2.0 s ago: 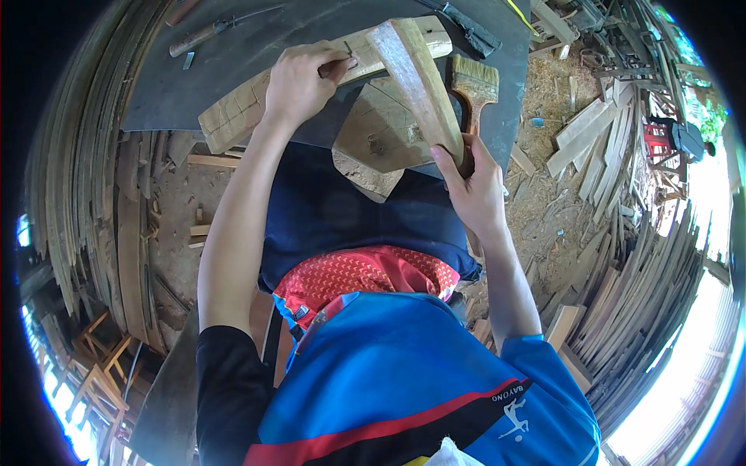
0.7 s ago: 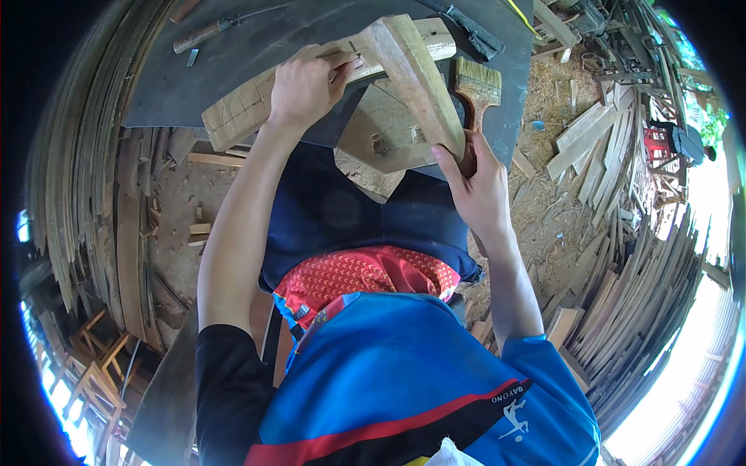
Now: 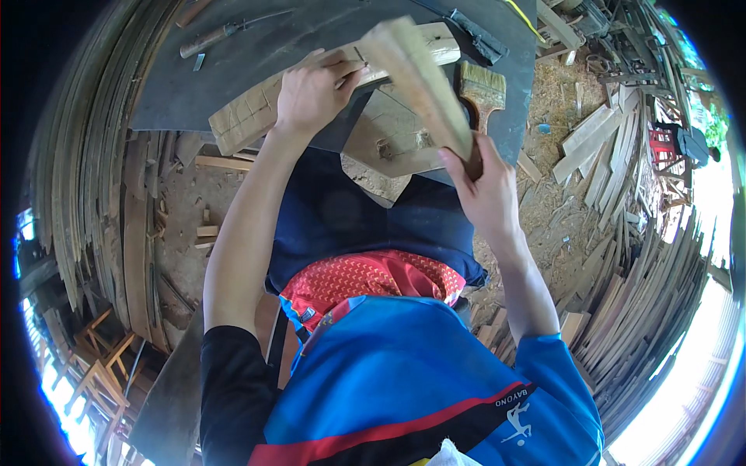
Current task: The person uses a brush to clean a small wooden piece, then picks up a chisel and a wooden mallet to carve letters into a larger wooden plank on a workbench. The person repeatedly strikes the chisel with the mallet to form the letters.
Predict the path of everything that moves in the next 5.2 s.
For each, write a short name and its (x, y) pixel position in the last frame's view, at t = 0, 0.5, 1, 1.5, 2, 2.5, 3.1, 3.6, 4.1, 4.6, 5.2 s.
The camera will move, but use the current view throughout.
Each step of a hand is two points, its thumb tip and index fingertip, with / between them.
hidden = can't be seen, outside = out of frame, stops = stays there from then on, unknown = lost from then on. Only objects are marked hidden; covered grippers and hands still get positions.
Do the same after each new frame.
wooden mallet: (430, 97) (468, 83) (465, 87) (446, 103) (434, 109) (441, 108) (440, 102) (439, 103) (436, 102) (416, 112) (420, 111)
right hand: (438, 150)/(464, 140) (463, 142)/(482, 130) (466, 150)/(484, 133) (447, 155)/(454, 149) (442, 156)/(452, 152) (450, 150)/(460, 151) (448, 144)/(459, 147) (447, 144)/(459, 145) (447, 146)/(458, 146) (437, 164)/(462, 148) (438, 166)/(463, 148)

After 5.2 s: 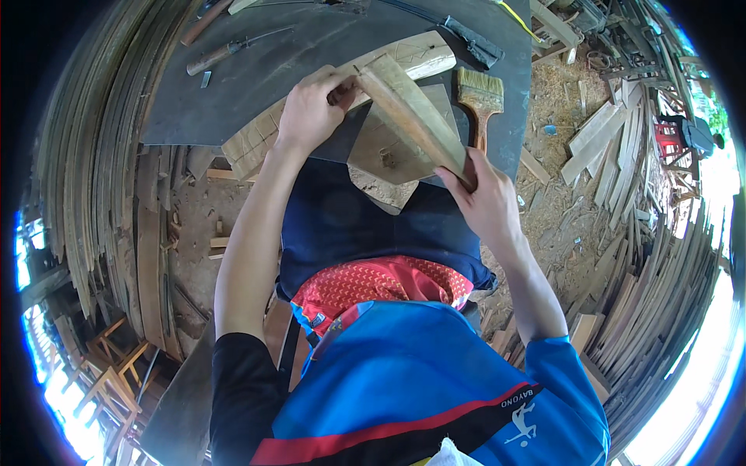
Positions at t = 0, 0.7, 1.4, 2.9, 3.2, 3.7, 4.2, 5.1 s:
wooden mallet: (421, 121) (449, 114) (442, 122) (437, 122) (435, 121) (428, 122) (435, 115) (439, 128)
left hand: (354, 87)/(355, 81) (361, 84)/(363, 77) (370, 86)/(370, 84) (367, 86)/(364, 81) (365, 86)/(364, 81) (366, 89)/(363, 87) (352, 89)/(364, 78) (362, 81)/(362, 76)
right hand: (440, 175)/(464, 156) (454, 164)/(463, 160) (447, 165)/(456, 164) (445, 167)/(458, 163) (446, 169)/(458, 163) (445, 176)/(467, 159) stops

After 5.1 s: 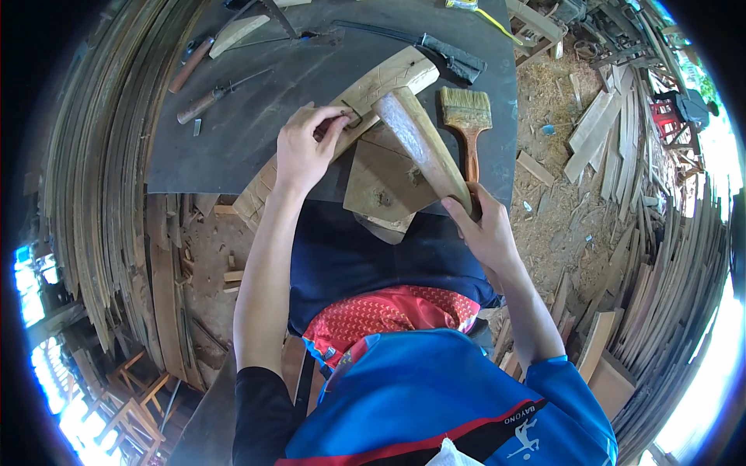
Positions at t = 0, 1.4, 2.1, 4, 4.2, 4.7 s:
wooden mallet: (429, 154) (410, 153) (440, 135) (425, 139) (425, 140) (420, 149)
right hand: (444, 201)/(457, 192) (434, 206)/(457, 185) (449, 189)/(460, 180) (438, 185)/(455, 181) (439, 185)/(456, 181) (436, 205)/(455, 191)

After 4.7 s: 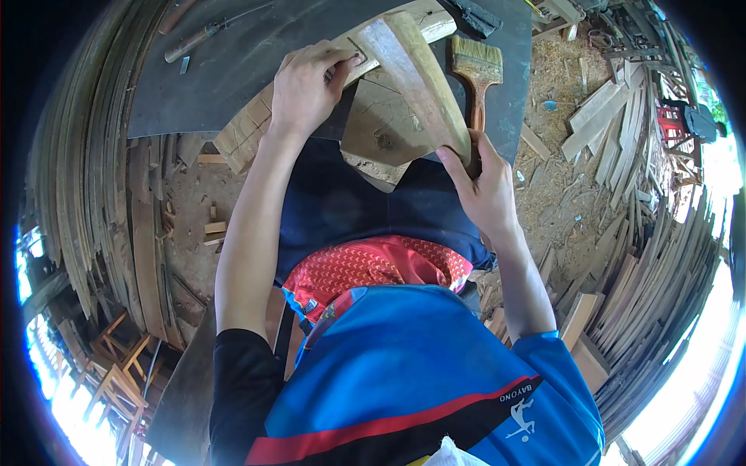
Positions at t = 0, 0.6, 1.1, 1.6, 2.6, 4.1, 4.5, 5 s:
wooden mallet: (425, 91) (432, 85) (430, 91) (428, 95) (439, 92) (423, 83) (457, 67) (427, 80)
left hand: (349, 60)/(347, 54) (349, 62)/(347, 56) (354, 57)/(353, 53) (349, 57)/(348, 53) (352, 58)/(348, 53) (314, 51)/(324, 43) (341, 59)/(351, 51) (359, 72)/(353, 62)
right hand: (438, 150)/(458, 140) (436, 154)/(464, 145) (445, 140)/(460, 138) (441, 144)/(456, 140) (443, 158)/(460, 145) (445, 151)/(476, 128) (466, 137)/(488, 124) (441, 127)/(461, 128)

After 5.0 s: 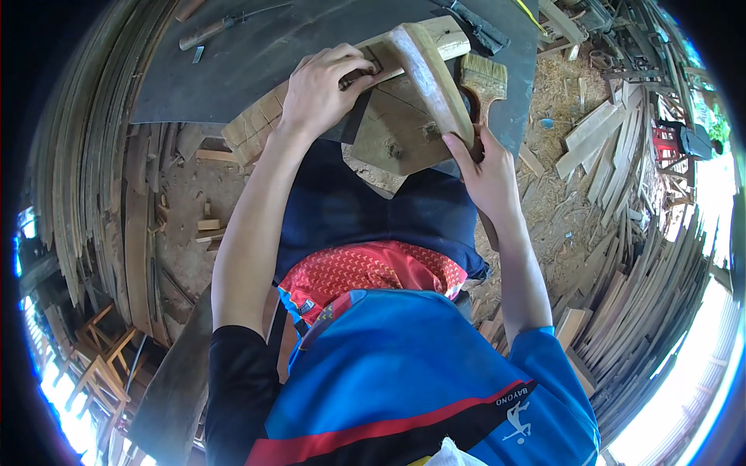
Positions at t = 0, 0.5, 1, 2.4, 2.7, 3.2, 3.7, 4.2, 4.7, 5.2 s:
wooden mallet: (436, 91) (430, 86) (474, 91) (486, 91) (456, 96) (442, 100) (441, 99) (462, 97) (453, 94) (447, 93)
curved wooden plank: (340, 77) (340, 77) (340, 77) (353, 74) (349, 73) (354, 75) stops
left hand: (372, 78)/(367, 68) (376, 72)/(373, 66) (366, 63)/(372, 29) (380, 70)/(378, 63) (375, 66)/(371, 59) (385, 62)/(384, 54) (353, 32)/(361, 31) (390, 65)/(389, 58) (391, 65)/(391, 62) (383, 47)/(382, 40)
right hand: (447, 137)/(465, 140) (440, 130)/(462, 135) (469, 137)/(487, 144) (484, 137)/(484, 138) (458, 142)/(459, 141) (447, 146)/(455, 147) (459, 154)/(476, 139) (465, 142)/(472, 141) (458, 135)/(466, 138) (455, 136)/(464, 137)

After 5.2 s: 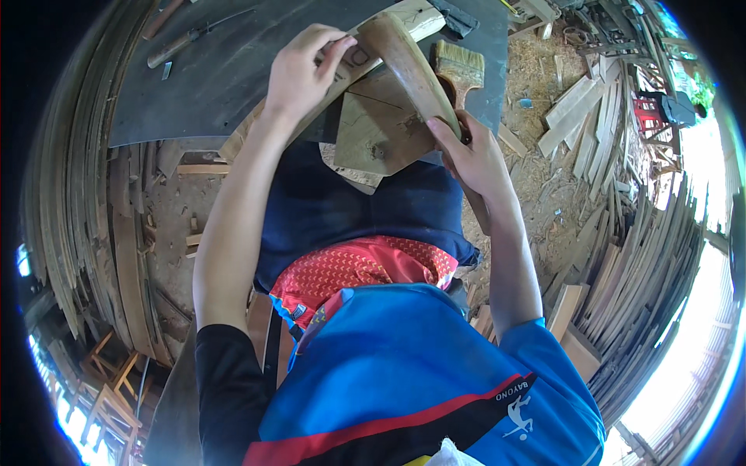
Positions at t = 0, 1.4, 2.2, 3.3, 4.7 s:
wooden mallet: (418, 82) (426, 92) (425, 83) (411, 103) (416, 97)
left hand: (349, 42)/(348, 35) (345, 62)/(348, 55) (344, 64)/(347, 55) (349, 65)/(346, 60) (306, 51)/(314, 26)
right hand: (431, 123)/(441, 124) (437, 147)/(452, 144) (437, 139)/(453, 136) (427, 159)/(453, 150) (436, 144)/(460, 133)

